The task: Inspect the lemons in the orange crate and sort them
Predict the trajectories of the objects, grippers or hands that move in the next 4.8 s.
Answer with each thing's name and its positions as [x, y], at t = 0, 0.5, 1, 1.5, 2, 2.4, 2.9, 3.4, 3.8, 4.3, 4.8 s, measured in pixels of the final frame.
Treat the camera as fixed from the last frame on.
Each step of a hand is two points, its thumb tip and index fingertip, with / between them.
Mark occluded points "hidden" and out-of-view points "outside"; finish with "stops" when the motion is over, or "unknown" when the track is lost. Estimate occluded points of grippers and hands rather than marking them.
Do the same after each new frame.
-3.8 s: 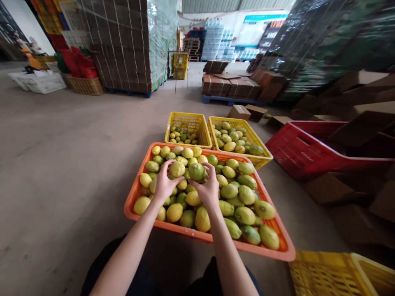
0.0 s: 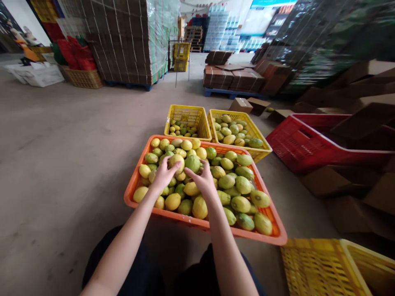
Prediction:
large light-green lemon: [193, 164] [198, 162] [196, 160] [199, 155] [204, 165] [209, 167] [204, 165] [205, 165] [202, 166] stops
yellow lemon with a greenish side: [177, 164] [180, 160] [179, 157] [176, 153] [169, 155] [165, 158] [171, 161] [171, 163] [169, 163] [172, 163] [172, 164]
left hand: [183, 161]/[175, 158] [190, 166]/[177, 154] [187, 163]/[175, 153] [171, 150]/[172, 151] [166, 146]/[171, 150] [157, 148]/[168, 152] [165, 151]/[173, 153] [165, 154]/[173, 152] [163, 153]/[171, 154] [166, 154]/[172, 153] [165, 156]/[176, 157]
right hand: [185, 167]/[195, 160] [188, 166]/[201, 156] [185, 165]/[202, 157] [197, 160]/[205, 156] [210, 153]/[203, 155] [217, 157]/[206, 159] [211, 156]/[207, 156] [212, 157]/[204, 156] [207, 157]/[202, 158] [206, 154]/[202, 156] [206, 158]/[202, 158]

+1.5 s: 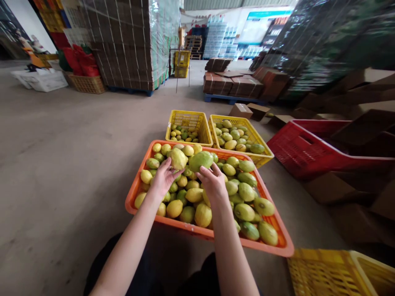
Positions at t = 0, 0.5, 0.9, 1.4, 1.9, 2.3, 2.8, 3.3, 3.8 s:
large light-green lemon: [201, 161] [206, 171] [211, 173] [206, 171] [207, 171] [204, 172] [204, 172] [203, 174] [200, 171]
yellow lemon with a greenish side: [178, 159] [170, 160] [166, 163] [173, 167] [173, 169] [170, 168] [173, 169] [173, 169] [171, 166]
left hand: [173, 156]/[173, 157] [168, 152]/[173, 156] [159, 154]/[170, 157] [167, 156]/[175, 159] [167, 159]/[174, 158] [165, 158]/[173, 159] [168, 159]/[174, 158] [167, 162]/[178, 163] [164, 163]/[175, 162]
right hand: [199, 166]/[207, 162] [213, 160]/[205, 162] [219, 163]/[208, 165] [213, 162]/[209, 162] [214, 163]/[206, 162] [209, 163]/[204, 163] [208, 160]/[203, 162] [208, 163]/[204, 164] [202, 164]/[196, 163]

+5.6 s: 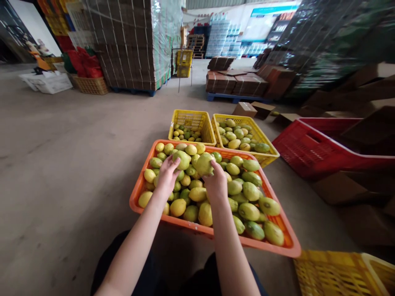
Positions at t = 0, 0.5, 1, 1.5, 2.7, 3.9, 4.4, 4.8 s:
large light-green lemon: [206, 164] [207, 167] [207, 171] [209, 174] [227, 176] hidden hidden hidden
yellow lemon with a greenish side: [181, 160] [178, 164] [174, 167] [171, 171] hidden hidden hidden hidden
bumpy green lemon: [251, 165] [251, 165] [251, 165] [251, 165] [251, 165] [251, 165] [249, 164] [257, 155]
left hand: [179, 157]/[176, 155] [170, 157]/[180, 154] [169, 157]/[175, 151] [166, 163]/[169, 156] [167, 171]/[166, 172] [128, 192]/[129, 192] [106, 208]/[109, 208] [123, 190]/[124, 192]
right hand: [208, 160]/[210, 160] [214, 160]/[204, 158] [212, 164]/[206, 155] [214, 166]/[211, 160] [232, 169]/[230, 168] [256, 175]/[256, 177] [242, 170]/[245, 159] [258, 153]/[264, 151]

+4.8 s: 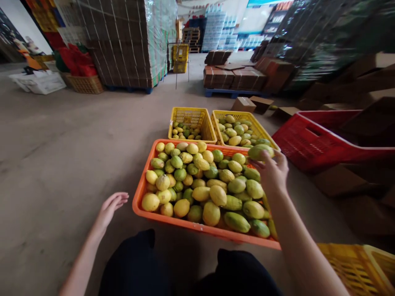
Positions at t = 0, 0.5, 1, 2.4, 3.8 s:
bumpy green lemon: [260, 153] [258, 183] [231, 181] [213, 180] [204, 182]
left hand: [125, 195]/[126, 196] [182, 179]/[183, 176] [202, 177]/[195, 170] [179, 165]/[186, 172] [176, 164]/[184, 167]
right hand: [261, 151]/[267, 149] [259, 174]/[250, 169] [238, 174]/[232, 174] [218, 171]/[216, 173] [197, 180]/[199, 172]

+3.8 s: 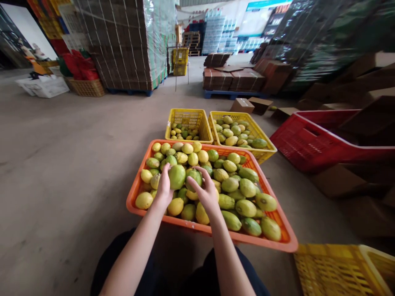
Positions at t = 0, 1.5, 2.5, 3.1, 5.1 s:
bumpy green lemon: [194, 179] [200, 182] [207, 172] [206, 170] hidden
smooth yellow-green lemon: [177, 177] [179, 174] [183, 167] [183, 166] [181, 171]
left hand: [169, 162]/[176, 165] [172, 169]/[181, 168] [192, 174]/[180, 159] [191, 173]/[180, 157] [179, 162]/[180, 161]
right hand: [187, 177]/[191, 170] [202, 176]/[197, 172] [196, 176]/[211, 165] [197, 175]/[211, 163] unknown

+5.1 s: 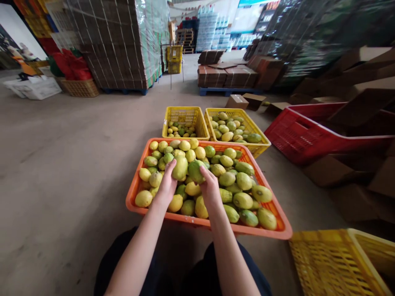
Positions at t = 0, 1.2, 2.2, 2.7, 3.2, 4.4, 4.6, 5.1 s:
smooth yellow-green lemon: [180, 168] [174, 171] [163, 170] [178, 179] hidden hidden hidden hidden
left hand: [177, 159]/[178, 158] [171, 161]/[173, 158] [157, 166]/[158, 159] [176, 172]/[177, 167] [240, 105]/[235, 110] [143, 164]/[147, 166] [142, 164]/[145, 166] [165, 171]/[168, 173]

